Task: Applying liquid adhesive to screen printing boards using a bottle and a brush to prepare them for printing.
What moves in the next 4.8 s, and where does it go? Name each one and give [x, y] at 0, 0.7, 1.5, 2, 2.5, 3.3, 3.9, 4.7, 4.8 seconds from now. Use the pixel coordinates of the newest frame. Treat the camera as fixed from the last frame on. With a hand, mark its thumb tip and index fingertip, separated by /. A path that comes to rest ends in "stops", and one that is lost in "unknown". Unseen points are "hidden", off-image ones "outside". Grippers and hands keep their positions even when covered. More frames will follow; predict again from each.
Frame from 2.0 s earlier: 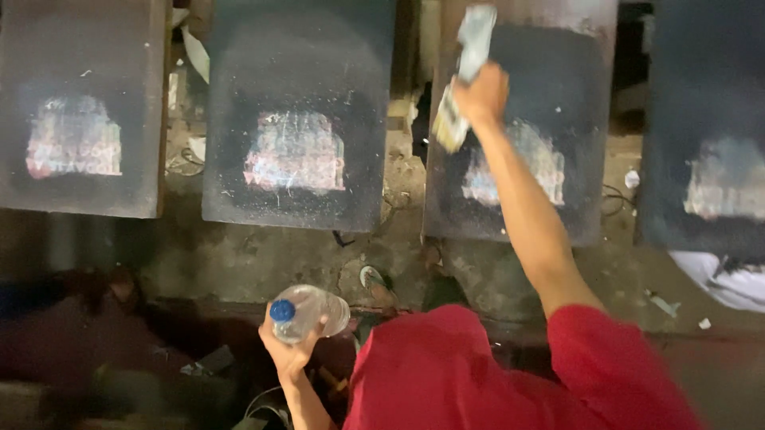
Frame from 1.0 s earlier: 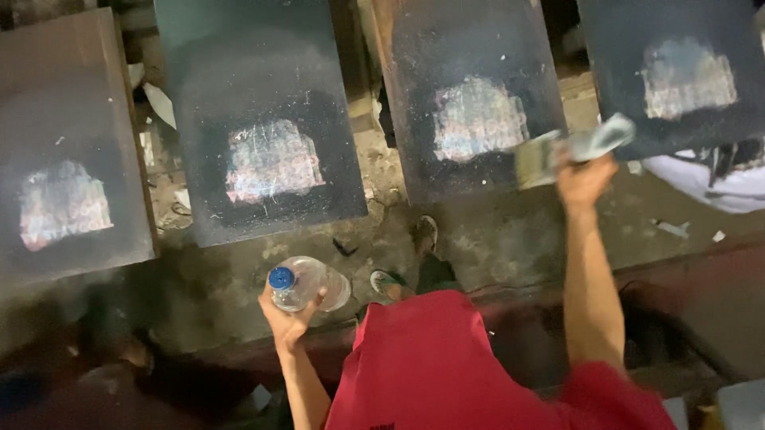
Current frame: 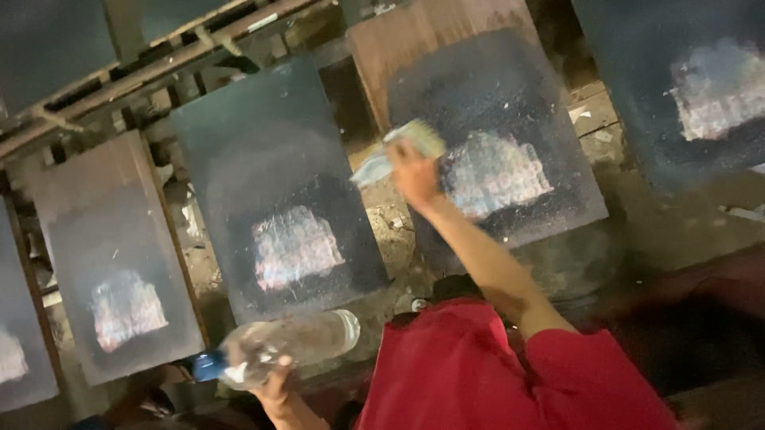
clear plastic bottle with blue cap: [287, 346] [350, 263] [240, 282] [363, 304] [280, 371] [276, 196] [285, 355] [330, 348] [321, 354]
wide brush with gray wrapped handle: [397, 155] [545, 108] [424, 361] [436, 329] [449, 292] [481, 337] [400, 275] [411, 290] [389, 287]
left hand: [289, 354]/[247, 337] [307, 231]/[335, 225] [204, 251]/[231, 243] [342, 262]/[356, 264] [260, 329]/[283, 333] [242, 170]/[261, 171] [255, 320]/[262, 320] [335, 354]/[330, 311] [329, 371]/[319, 332]
right hand: [405, 155]/[401, 133] [534, 106]/[557, 102] [408, 353]/[440, 350] [420, 328]/[460, 319] [433, 288]/[454, 277] [462, 325]/[493, 324] [386, 273]/[410, 267] [399, 287]/[427, 278] [373, 281]/[382, 284]

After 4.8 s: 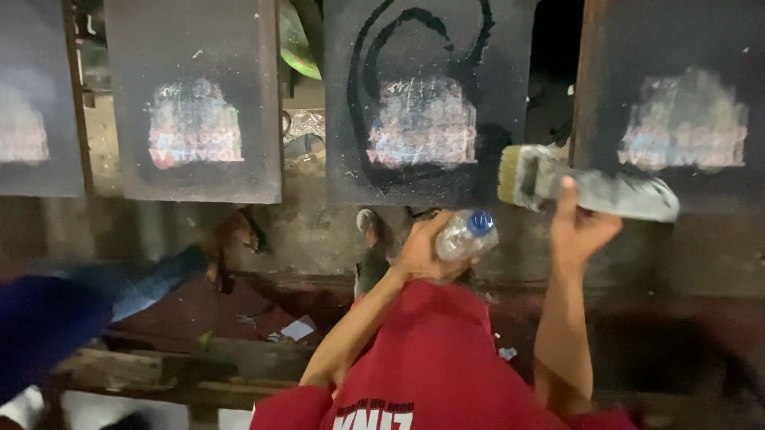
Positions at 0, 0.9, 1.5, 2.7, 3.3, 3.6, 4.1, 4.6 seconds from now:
clear plastic bottle with blue cap: [464, 240] [219, 237] [229, 211] [253, 222] [220, 218] [238, 212] [244, 202] [279, 199]
wide brush with gray wrapped handle: [586, 191] [491, 85] outside [304, 31] [390, 19] outside [440, 144] hidden
left hand: [472, 260]/[467, 216] [226, 248]/[219, 224] [237, 223]/[230, 204] [258, 241]/[250, 206] [218, 234]/[223, 207] [249, 228]/[235, 208] [245, 220]/[256, 188] [285, 210]/[284, 181]
right hand: [568, 180]/[572, 187] [478, 79]/[493, 85] outside [311, 45]/[294, 28] [390, 27]/[394, 29] outside [442, 141]/[443, 135] unknown

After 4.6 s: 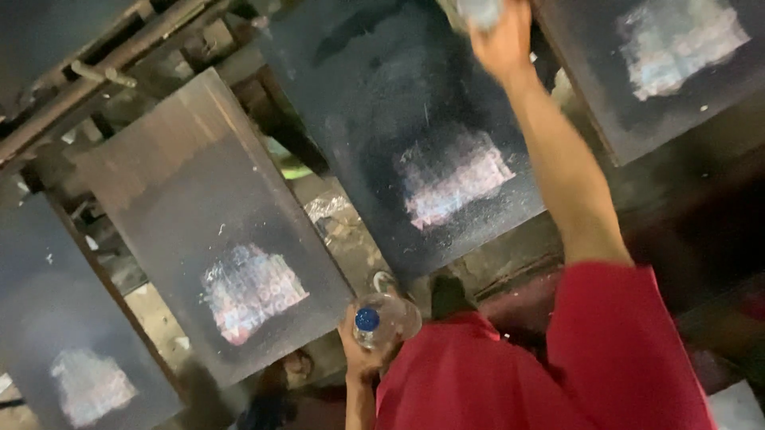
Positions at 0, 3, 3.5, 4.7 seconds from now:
clear plastic bottle with blue cap: [384, 321] [367, 377] [388, 411] [568, 329]
wide brush with gray wrapped handle: hidden [387, 235] [350, 89] [534, 156]
left hand: [396, 328]/[376, 302] [383, 388]/[334, 375] [399, 407]/[375, 400] [568, 315]/[539, 336]

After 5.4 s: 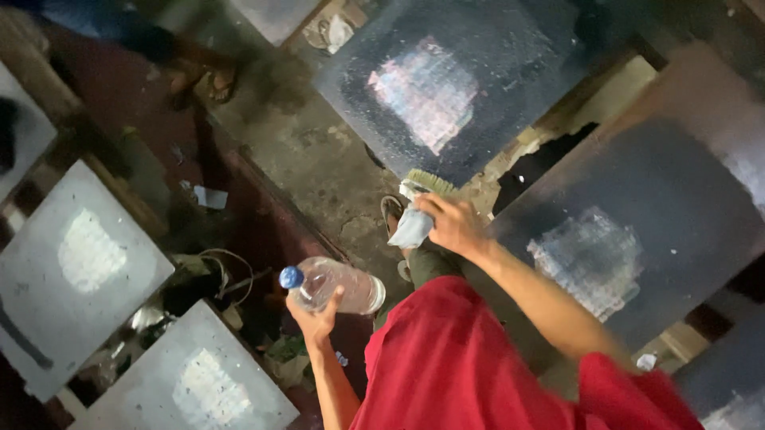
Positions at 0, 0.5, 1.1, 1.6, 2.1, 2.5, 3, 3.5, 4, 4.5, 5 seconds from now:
clear plastic bottle with blue cap: [336, 288] [319, 254] [336, 267] [338, 202] [273, 66] [309, 1] outside [298, 13] outside outside [237, 28]
wide brush with gray wrapped handle: [418, 209] [306, 29] [443, 184] outside outside outside outside outside outside outside outside
left hand: [340, 283]/[323, 270] [325, 253]/[309, 239] [347, 266]/[329, 250] [336, 189]/[331, 171] [259, 20]/[278, 18] outside outside outside outside outside outside
right hand: [429, 205]/[417, 198] [301, 37]/[305, 17] [428, 186]/[443, 183] outside outside outside outside outside outside outside outside

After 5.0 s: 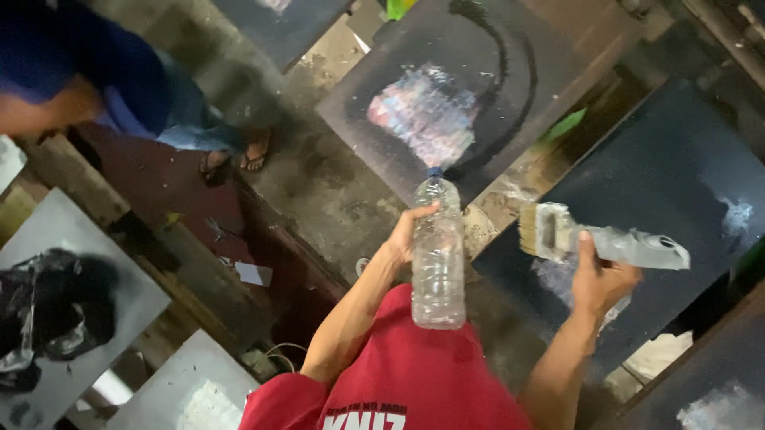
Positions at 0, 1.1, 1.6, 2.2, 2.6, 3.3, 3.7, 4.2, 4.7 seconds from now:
clear plastic bottle with blue cap: [438, 251] [488, 88] [429, 141] [250, 93] [237, 81] [230, 91] [224, 109] [235, 126] [234, 130]
wide brush with gray wrapped handle: [600, 242] [633, 170] [595, 21] [637, 56] outside [439, 42] [439, 83] [494, 201] [336, 104]
left hand: [442, 204]/[451, 213] [510, 36]/[504, 49] [436, 154]/[439, 109] [257, 108]/[260, 86] [242, 93]/[248, 70] [233, 102]/[245, 79] [226, 127]/[238, 103] [241, 142]/[244, 113] [241, 147]/[237, 117]
right hand: [588, 233]/[596, 239] [618, 165]/[631, 169] [574, 31]/[582, 36] [624, 42]/[644, 52] outside [435, 47]/[448, 48] [430, 89]/[452, 84] [483, 187]/[492, 193] [336, 116]/[352, 111]

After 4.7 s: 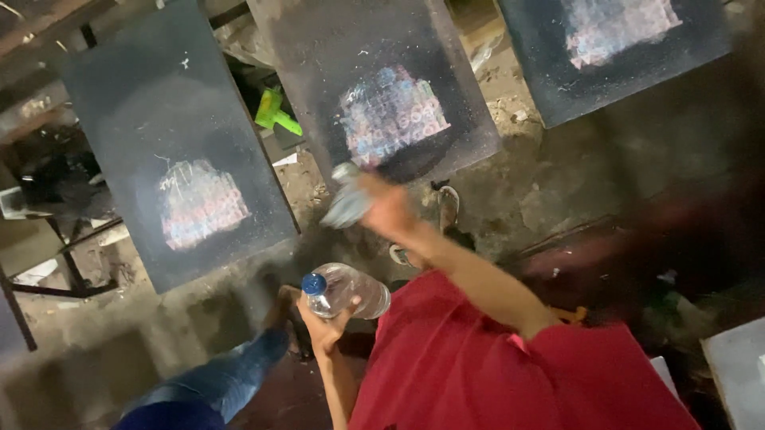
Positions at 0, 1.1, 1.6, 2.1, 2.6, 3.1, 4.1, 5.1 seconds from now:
clear plastic bottle with blue cap: [347, 293] [338, 304] [436, 286] [518, 281] [584, 285] [619, 268] [467, 257] [330, 309]
wide brush with gray wrapped handle: [350, 195] [289, 26] [344, 173] [362, 205] [486, 132] [471, 64] outside [320, 148]
left hand: [362, 293]/[337, 285] [350, 306]/[329, 300] [436, 286]/[412, 295] [519, 269]/[503, 291] [594, 271]/[566, 290] [626, 261]/[589, 274] [475, 250]/[450, 259] [339, 306]/[316, 298]
right hand: [360, 200]/[363, 183] [282, 12]/[294, 4] [345, 175]/[339, 171] [362, 205]/[353, 211] [493, 128]/[482, 135] [467, 67]/[467, 58] outside [317, 150]/[318, 153]

